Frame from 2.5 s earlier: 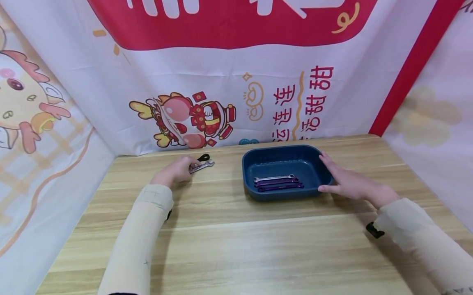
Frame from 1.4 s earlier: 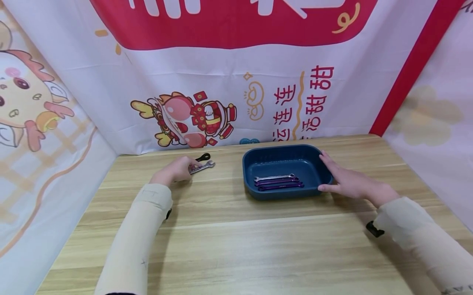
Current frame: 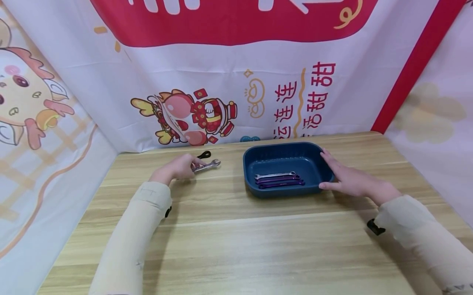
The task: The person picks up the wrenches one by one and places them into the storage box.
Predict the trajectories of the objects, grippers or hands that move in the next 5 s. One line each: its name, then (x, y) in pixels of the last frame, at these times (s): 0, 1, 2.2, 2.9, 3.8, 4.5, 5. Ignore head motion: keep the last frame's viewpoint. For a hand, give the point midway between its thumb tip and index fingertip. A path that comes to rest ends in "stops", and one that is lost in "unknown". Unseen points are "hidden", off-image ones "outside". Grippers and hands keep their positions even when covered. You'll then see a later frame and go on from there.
silver open-ended wrench: (202, 167) (209, 165) (220, 158) (239, 157) (255, 156) (271, 153) (280, 153)
left hand: (196, 171) (205, 168) (214, 161) (232, 161) (247, 159) (261, 155) (270, 154)

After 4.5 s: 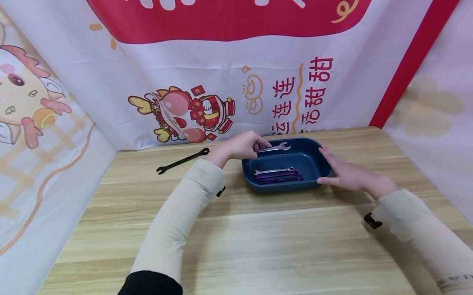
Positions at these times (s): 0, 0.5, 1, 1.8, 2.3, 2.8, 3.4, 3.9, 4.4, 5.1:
silver open-ended wrench: (269, 149) (278, 149) (281, 152) (282, 157) (280, 161) (276, 164) stops
left hand: (259, 151) (268, 151) (273, 154) (275, 159) (274, 162) stops

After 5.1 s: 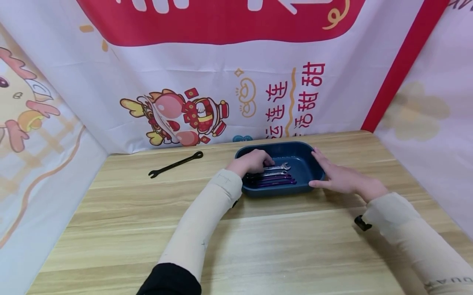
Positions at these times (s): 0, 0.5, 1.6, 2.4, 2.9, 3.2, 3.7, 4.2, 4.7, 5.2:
left hand: (265, 167) (267, 161) (260, 155) (230, 146) (208, 145) (195, 145) (182, 150) (176, 155) (175, 159) (173, 162)

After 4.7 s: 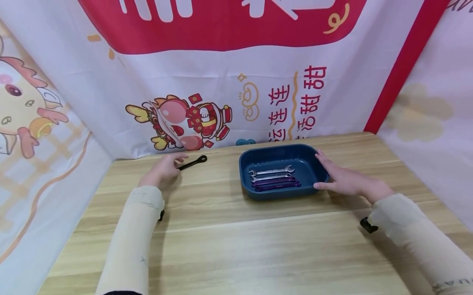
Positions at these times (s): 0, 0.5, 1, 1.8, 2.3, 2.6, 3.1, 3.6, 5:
black combination wrench: (181, 167) (181, 167) (181, 167) (181, 167) (180, 167) (180, 168) (183, 167) (184, 167) (192, 166)
left hand: (180, 163) (178, 166) (180, 167) (181, 167) (181, 166) (181, 166) (183, 166) (184, 166) (193, 167)

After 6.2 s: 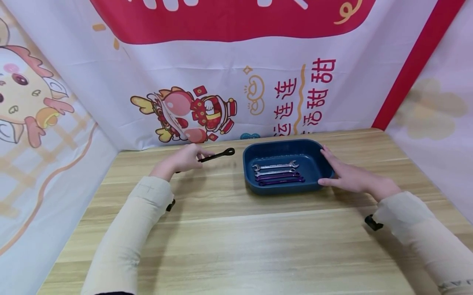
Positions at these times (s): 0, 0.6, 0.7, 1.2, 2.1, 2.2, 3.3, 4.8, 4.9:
black combination wrench: (205, 159) (209, 158) (210, 157) (216, 155) (231, 154) (235, 153) (259, 152) (278, 153) (279, 153)
left hand: (205, 160) (209, 158) (210, 158) (216, 156) (231, 154) (235, 154) (257, 153) (276, 154) (276, 154)

